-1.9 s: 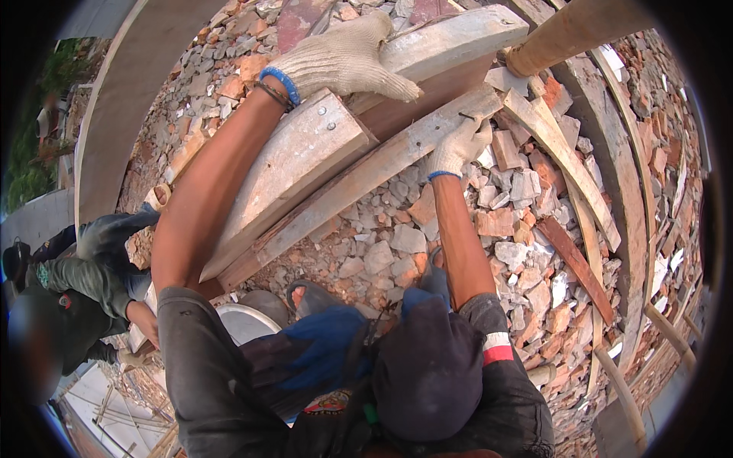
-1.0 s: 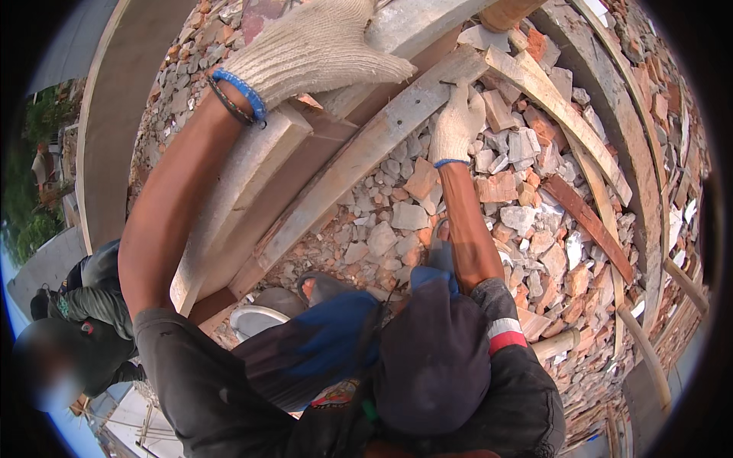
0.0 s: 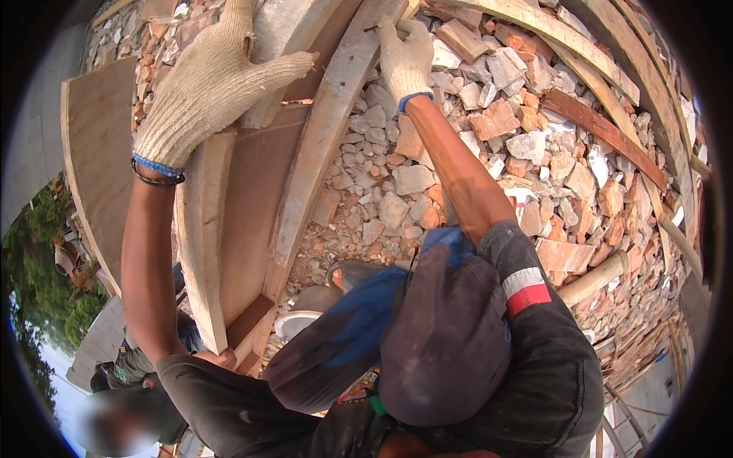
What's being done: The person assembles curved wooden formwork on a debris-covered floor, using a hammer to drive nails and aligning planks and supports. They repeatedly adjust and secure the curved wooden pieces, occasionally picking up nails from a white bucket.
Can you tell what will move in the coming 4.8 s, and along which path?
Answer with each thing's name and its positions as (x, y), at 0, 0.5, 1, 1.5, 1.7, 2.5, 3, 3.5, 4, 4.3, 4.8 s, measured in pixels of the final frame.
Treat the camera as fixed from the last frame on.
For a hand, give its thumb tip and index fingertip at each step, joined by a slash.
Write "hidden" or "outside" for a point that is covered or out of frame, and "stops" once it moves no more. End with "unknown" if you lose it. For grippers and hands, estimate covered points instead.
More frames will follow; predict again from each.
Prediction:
wooden formwork of plywood and beams: (269, 149) (266, 153) (278, 151) (284, 155) (281, 156) (287, 152) (289, 167) (284, 196) (285, 176) (290, 153) (290, 148)
left hand: (309, 61)/(266, 13) (308, 59)/(262, 14) (319, 56)/(274, 14) (325, 59)/(277, 5) (325, 59)/outside (317, 61)/(265, 1) (315, 93)/(247, 35) (303, 102)/(235, 56) (298, 93)/(226, 56) (299, 99)/(229, 67) (283, 97)/(216, 55)
right hand: (382, 19)/(398, 25) (376, 18)/(388, 24) (390, 29)/(406, 37) (395, 29)/(408, 34) (392, 30)/(403, 36) (399, 31)/(394, 41) (398, 32)/(391, 42) (401, 32)/(394, 38) (400, 29)/(392, 34) (393, 30)/(389, 43) (388, 29)/(384, 45)

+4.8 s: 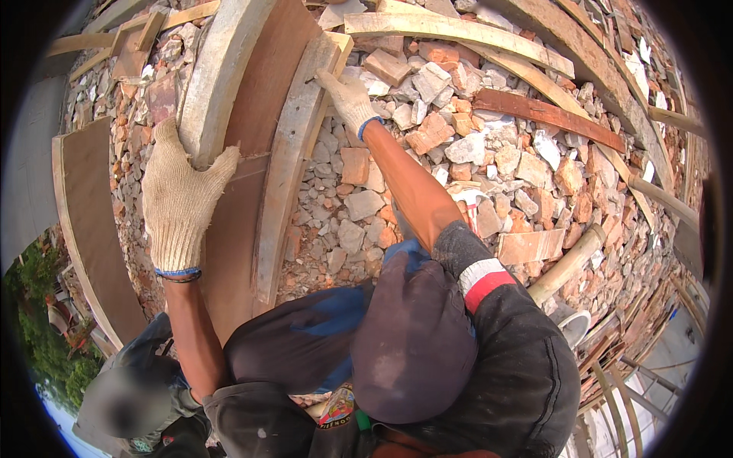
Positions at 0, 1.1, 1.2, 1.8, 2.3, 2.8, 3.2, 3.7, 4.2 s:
wooden formwork of plywood and beams: (246, 189) (257, 209) (251, 214) (258, 219) (245, 201) (255, 192) (246, 199) stops
red-handled claw hammer: (472, 213) hidden hidden hidden hidden (477, 227) (484, 105) (394, 23) outside
left hand: (231, 145)/(176, 115) (237, 137)/(194, 106) (231, 137)/(189, 106) (240, 141)/(193, 105) (242, 137)/(196, 98) (228, 142)/(187, 104) (227, 148)/(187, 108) (230, 154)/(185, 113) (233, 153)/(189, 115)
right hand: (321, 71)/(323, 85) (350, 33)/(353, 28) (341, 35)/(346, 29) (343, 36)/(346, 33) (399, 99)/(398, 91) (472, 252)/(483, 241) (497, 145)/(504, 123) (421, 45)/(414, 28) (422, 28)/(422, 5)

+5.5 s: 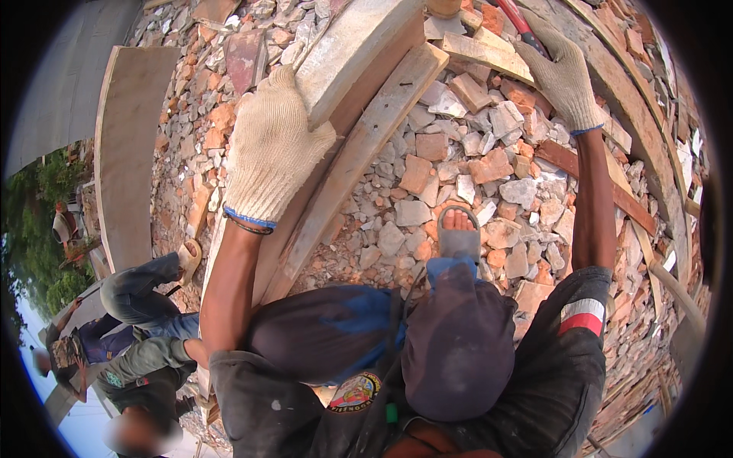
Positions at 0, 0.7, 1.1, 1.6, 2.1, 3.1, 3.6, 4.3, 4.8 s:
wooden formwork of plywood and beams: (309, 183) (314, 177) (313, 181) (313, 185) (291, 219) (303, 190) (307, 184) stops
red-handled claw hammer: (512, 14) (497, 52) (511, 98) (522, 170) (516, 182) stops
orange brick fragment: (432, 147) (432, 147) (432, 147) (432, 147) (432, 143) (403, 131) (416, 113) stops
left hand: (321, 121)/(291, 76) (314, 121)/(287, 71) (322, 122)/(286, 70) (322, 113)/(289, 75) (324, 119)/(310, 113) (325, 107)/(295, 71) (321, 109)/(289, 67) (323, 113)/(289, 76) (323, 113)/(291, 77)
right hand: (519, 36)/(524, 7) (502, 88)/(502, 73) (509, 132)/(518, 116) (487, 188)/(499, 163) (412, 190)/(416, 148) (397, 149)/(417, 110) (417, 126)/(428, 84) (409, 122)/(425, 101) (409, 119)/(419, 96)

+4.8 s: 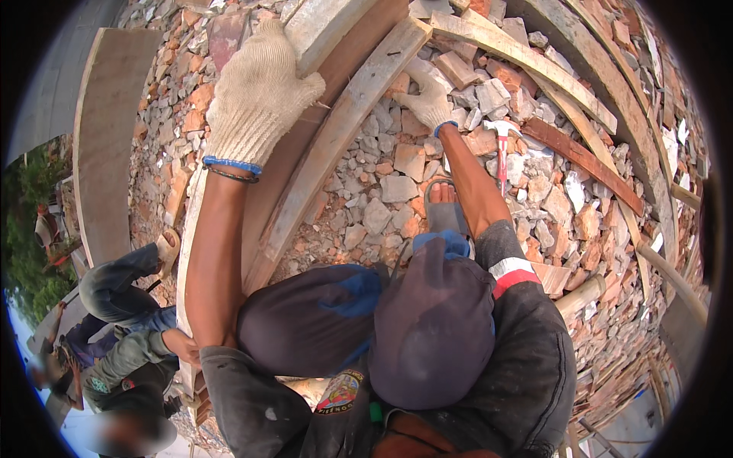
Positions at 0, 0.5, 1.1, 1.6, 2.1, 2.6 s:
wooden formwork of plywood and beams: (292, 149) (291, 151) (294, 146) (276, 181) (275, 192) (280, 191)
orange brick fragment: (399, 85) (390, 96) (398, 96) (385, 100) stops
left hand: (308, 76)/(277, 42) (311, 77)/(278, 37) (311, 75)/(279, 34) (314, 75)/(293, 62) (309, 61)/(298, 57) (319, 66)/(305, 52)
right hand: (393, 95)/(403, 74) (380, 103)/(395, 84) (403, 85)/(413, 68) (491, 166)/(512, 144) (437, 27)/(413, 39) (440, 31)/(411, 37)

